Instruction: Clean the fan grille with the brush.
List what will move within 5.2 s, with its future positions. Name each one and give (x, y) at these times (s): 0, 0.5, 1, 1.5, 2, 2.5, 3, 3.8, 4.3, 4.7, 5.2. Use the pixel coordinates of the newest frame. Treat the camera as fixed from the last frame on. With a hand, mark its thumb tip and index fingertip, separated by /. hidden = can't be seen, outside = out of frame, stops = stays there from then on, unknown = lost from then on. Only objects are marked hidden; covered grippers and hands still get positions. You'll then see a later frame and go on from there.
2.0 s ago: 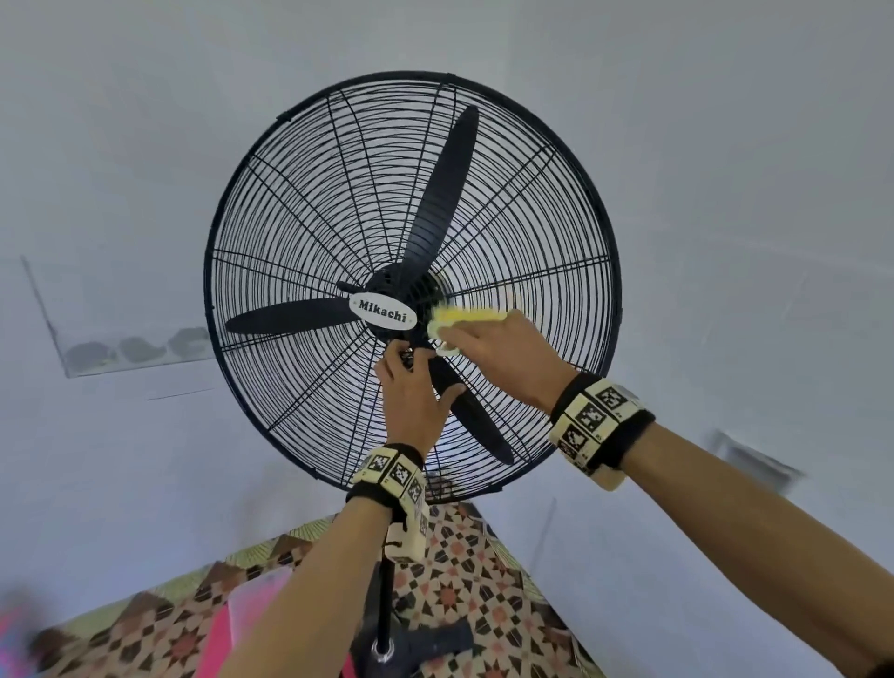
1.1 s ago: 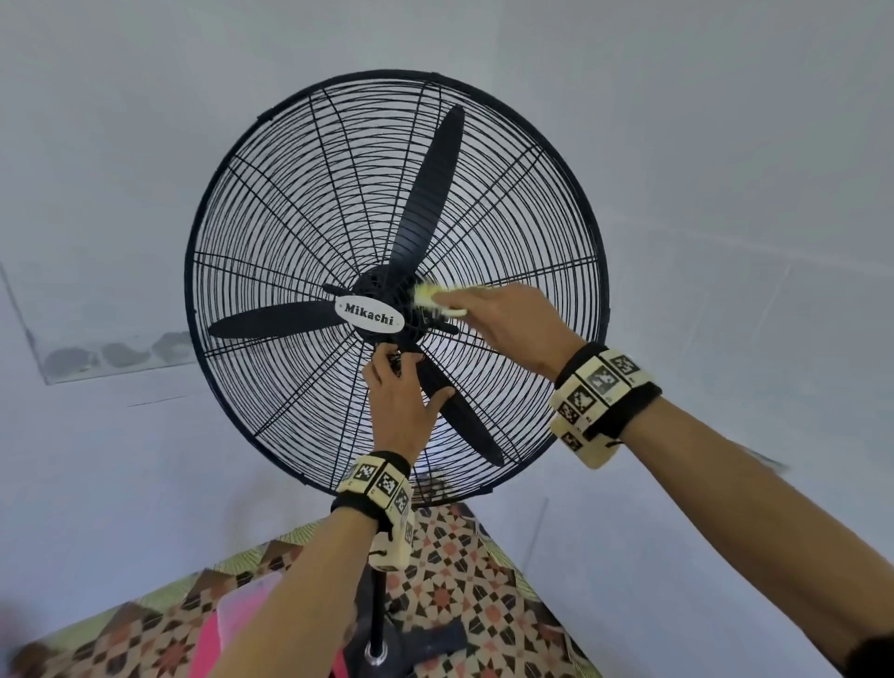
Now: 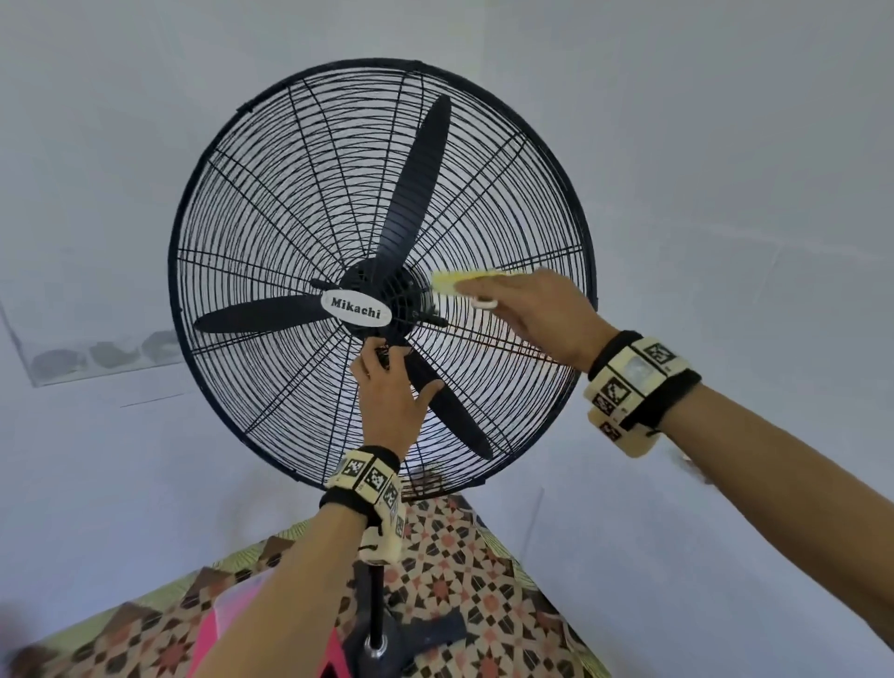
yellow-green cleaning brush: (461, 284) (481, 291) (474, 347) (500, 276) (550, 245) (563, 261) (560, 315) (571, 289) (569, 346) (599, 325) (605, 347)
left hand: (438, 382)/(405, 359) (439, 380)/(404, 357) (439, 383)/(406, 358) (424, 355)/(409, 334) (461, 251)/(488, 202) (479, 263)/(492, 211) stops
right hand: (487, 311)/(461, 293) (496, 323)/(471, 303) (491, 347)/(470, 332) (527, 287)/(513, 258) (537, 269)/(533, 267) (552, 280)/(550, 291) (555, 312)/(554, 329) (600, 272)/(587, 297) (601, 294)/(596, 325) (637, 306)/(622, 316) (640, 325)/(630, 334)

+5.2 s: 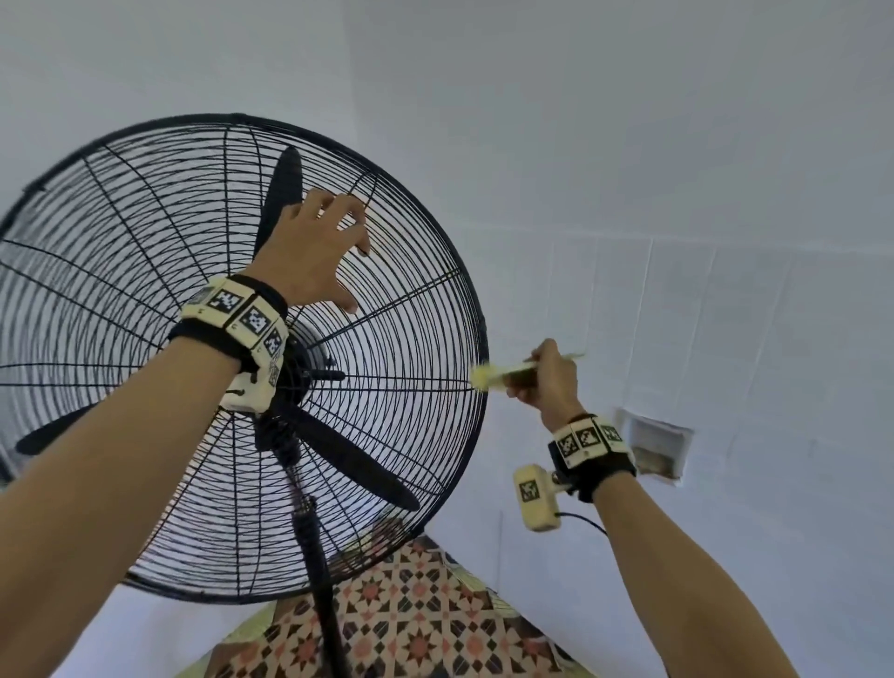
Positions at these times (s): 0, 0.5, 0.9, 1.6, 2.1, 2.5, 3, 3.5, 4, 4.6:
yellow-green cleaning brush: (506, 375) (498, 377) (481, 347) (466, 245) (475, 250) (457, 256) (440, 266) (405, 296) (439, 285) (328, 351)
left hand: (353, 317)/(357, 258) (360, 315)/(364, 257) (376, 303)/(375, 248) (387, 295)/(398, 230) (385, 294)/(395, 229) (324, 292)/(318, 224) (337, 291)/(319, 223) (337, 290)/(320, 224) (340, 291)/(325, 226) (335, 290)/(317, 226)
right hand: (534, 347)/(526, 358) (532, 359)/(523, 370) (472, 350)/(474, 360) (491, 233)/(485, 243) (499, 241)/(488, 249) (486, 248)/(476, 247) (469, 276)/(470, 264) (447, 293)/(452, 278) (465, 298)/(476, 284) (367, 346)/(378, 318)

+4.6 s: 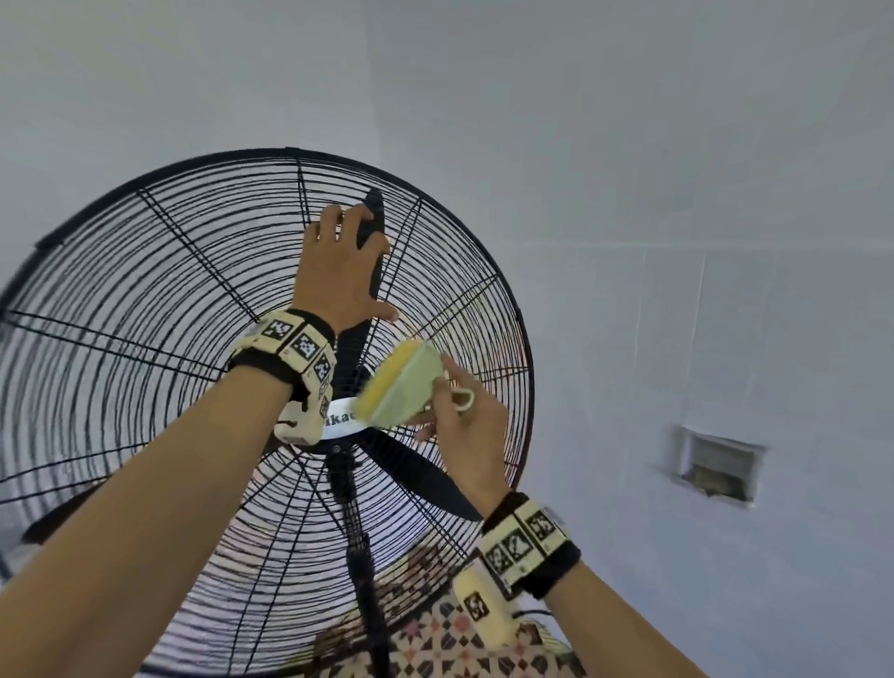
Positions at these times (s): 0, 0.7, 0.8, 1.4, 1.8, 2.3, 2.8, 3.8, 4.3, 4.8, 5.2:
yellow-green cleaning brush: (402, 384) (386, 394) (424, 360) (376, 413) (405, 385) (383, 363) (409, 357) (423, 338) (402, 289) (420, 255) (428, 254)
left hand: (398, 319)/(378, 254) (351, 351)/(316, 279) (354, 350)/(316, 281) (355, 352)/(318, 286) (346, 341)/(318, 282) (352, 342)/(319, 284) (351, 342)/(317, 284) (351, 340)/(320, 282) (352, 344)/(319, 285) (367, 262)/(356, 210) (395, 270)/(359, 215)
right hand: (443, 377)/(451, 346) (424, 393)/(436, 361) (457, 371)/(473, 344) (406, 417)/(423, 380) (426, 378)/(439, 346) (407, 356)/(417, 326) (420, 329)/(427, 308) (442, 290)/(444, 289) (424, 277)/(415, 271) (446, 242)/(436, 243) (457, 240)/(447, 241)

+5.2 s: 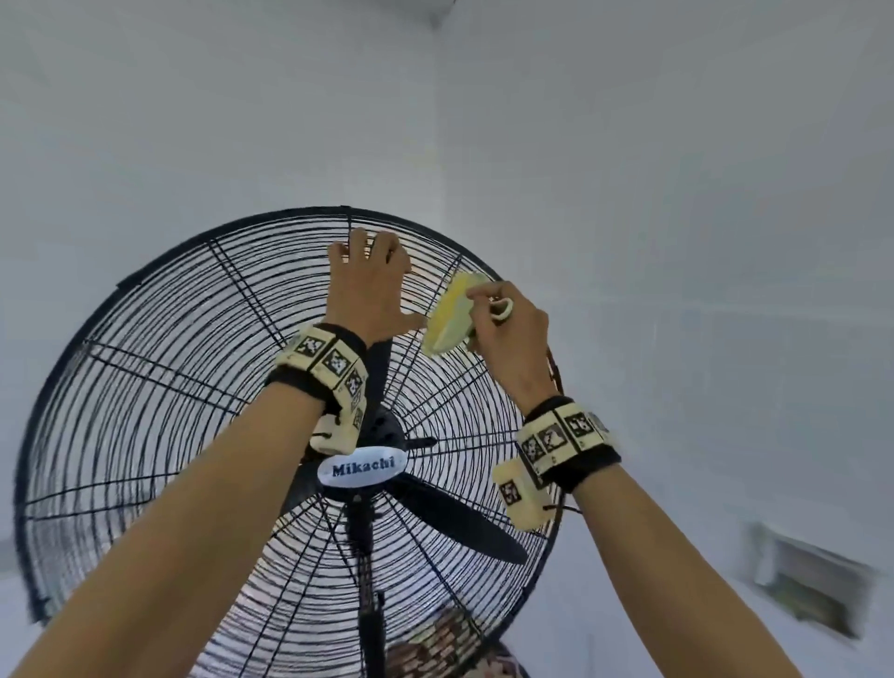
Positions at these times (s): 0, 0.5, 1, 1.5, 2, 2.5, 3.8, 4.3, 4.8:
yellow-green cleaning brush: (455, 312) (474, 346) (487, 367) (493, 330) (483, 275) (537, 320) (522, 284) (532, 309) (482, 247)
left hand: (426, 323)/(395, 268) (424, 323)/(392, 268) (424, 325)/(390, 268) (420, 325)/(393, 270) (433, 297)/(423, 226) (440, 301)/(428, 238) stops
right hand: (485, 300)/(476, 300) (495, 312)/(493, 314) (496, 307)/(501, 315) (507, 270)/(505, 281) (513, 241)/(503, 246) (551, 268)/(557, 268) (563, 259)/(560, 268) (573, 298)/(573, 313) (521, 231)/(520, 248)

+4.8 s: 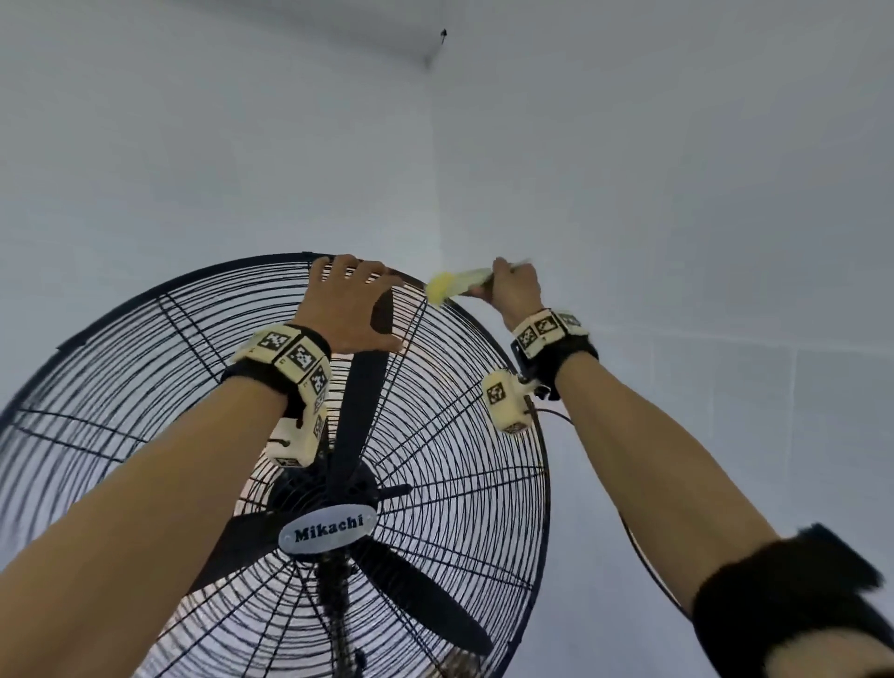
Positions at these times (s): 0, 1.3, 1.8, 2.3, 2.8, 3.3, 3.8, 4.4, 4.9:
yellow-green cleaning brush: (460, 284) (428, 306) (425, 288) (387, 343) (373, 393) (387, 368) (373, 414) (355, 446) (342, 462)
left hand: (405, 345)/(398, 277) (323, 373)/(300, 290) (295, 393)/(249, 311) (297, 390)/(243, 310) (292, 391)/(239, 311) (295, 394)/(240, 315) (293, 391)/(238, 311) stops
right hand: (498, 267)/(499, 284) (460, 271)/(464, 281) (441, 290)/(459, 267) (397, 345)/(417, 315) (400, 383)/(412, 349) (404, 376)/(426, 340) (386, 432)/(410, 391) (375, 452)/(401, 407) (355, 485)/(382, 433)

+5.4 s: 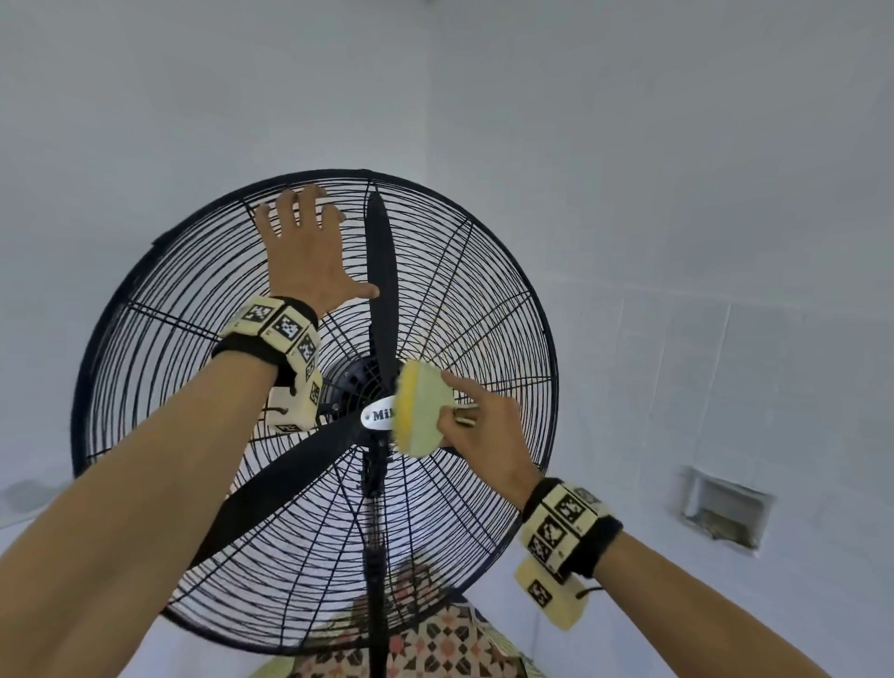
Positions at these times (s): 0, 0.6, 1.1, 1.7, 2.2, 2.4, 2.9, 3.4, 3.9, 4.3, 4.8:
yellow-green cleaning brush: (423, 408) (420, 354) (445, 341) (434, 323) (452, 326) (420, 295) (455, 297) (435, 289) (420, 252) (430, 252) (452, 243)
right hand: (447, 407)/(452, 366) (450, 355)/(457, 324) (457, 332)/(468, 308) (455, 310)/(464, 294) (462, 306)/(472, 292) (441, 287)/(449, 273) (473, 280)/(482, 269) (452, 268)/(461, 258) (448, 233)/(452, 226) (455, 234)/(458, 226) (475, 223)/(479, 219)

